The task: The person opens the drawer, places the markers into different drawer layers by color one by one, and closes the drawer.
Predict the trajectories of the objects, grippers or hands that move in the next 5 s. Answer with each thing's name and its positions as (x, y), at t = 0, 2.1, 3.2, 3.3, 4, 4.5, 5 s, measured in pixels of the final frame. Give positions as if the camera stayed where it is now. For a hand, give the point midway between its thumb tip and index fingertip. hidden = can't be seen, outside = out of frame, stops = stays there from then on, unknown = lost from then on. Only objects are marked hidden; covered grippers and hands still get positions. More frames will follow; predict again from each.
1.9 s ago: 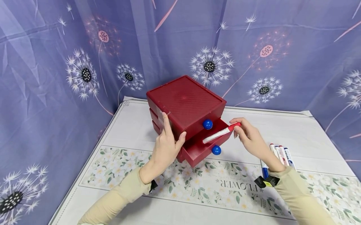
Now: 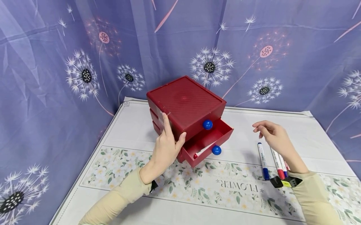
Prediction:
red-capped white marker with black print: (278, 162) (278, 162) hidden hidden (268, 140) (263, 136) (260, 126)
right hand: (257, 126) (276, 163) unknown

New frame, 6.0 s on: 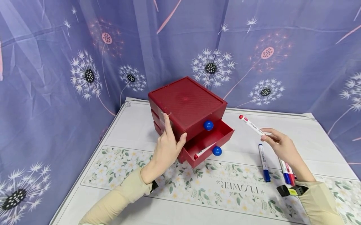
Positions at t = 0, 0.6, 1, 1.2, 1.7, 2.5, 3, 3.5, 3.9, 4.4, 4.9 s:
red-capped white marker with black print: (255, 128) (253, 128) (251, 129) (250, 130) (246, 129) (237, 130) (233, 130) (226, 132) (221, 133) (214, 137) (207, 142)
right hand: (264, 133) (261, 133) (260, 133) (258, 133) (256, 131) (249, 128) (247, 127) (244, 124) (237, 125) (231, 128) (233, 130)

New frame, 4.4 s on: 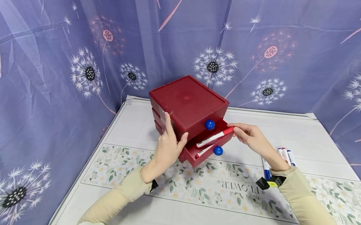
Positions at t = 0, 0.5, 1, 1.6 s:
red-capped white marker with black print: (215, 137) (209, 142) stops
right hand: (233, 128) (235, 130) (251, 131) (271, 139)

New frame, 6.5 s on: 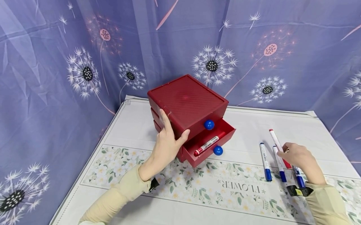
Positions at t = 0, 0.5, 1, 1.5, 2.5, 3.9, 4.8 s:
slim red-capped white marker: hidden (274, 138) (269, 131) (264, 129) (259, 128) (239, 131) (222, 133)

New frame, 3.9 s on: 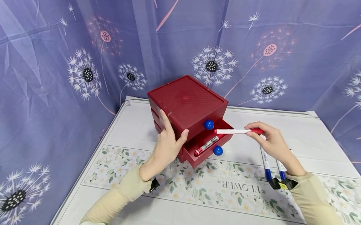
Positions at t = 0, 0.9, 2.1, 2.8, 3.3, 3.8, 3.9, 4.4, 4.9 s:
slim red-capped white marker: (239, 131) (222, 133) (208, 131) stops
right hand: (249, 132) (236, 125) (232, 130) (239, 130) (231, 143) (222, 150) stops

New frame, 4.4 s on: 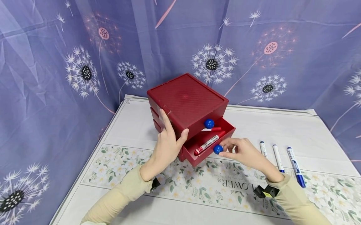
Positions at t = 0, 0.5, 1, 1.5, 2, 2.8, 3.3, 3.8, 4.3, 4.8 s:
red drawer with blue knob: (209, 142) (208, 141) (207, 140) (206, 139) (206, 139) (204, 137) (203, 136) stops
right hand: (221, 151) (221, 151) (219, 150) (218, 149) (217, 149) (216, 147) (215, 145) (213, 144) (211, 142) (208, 140)

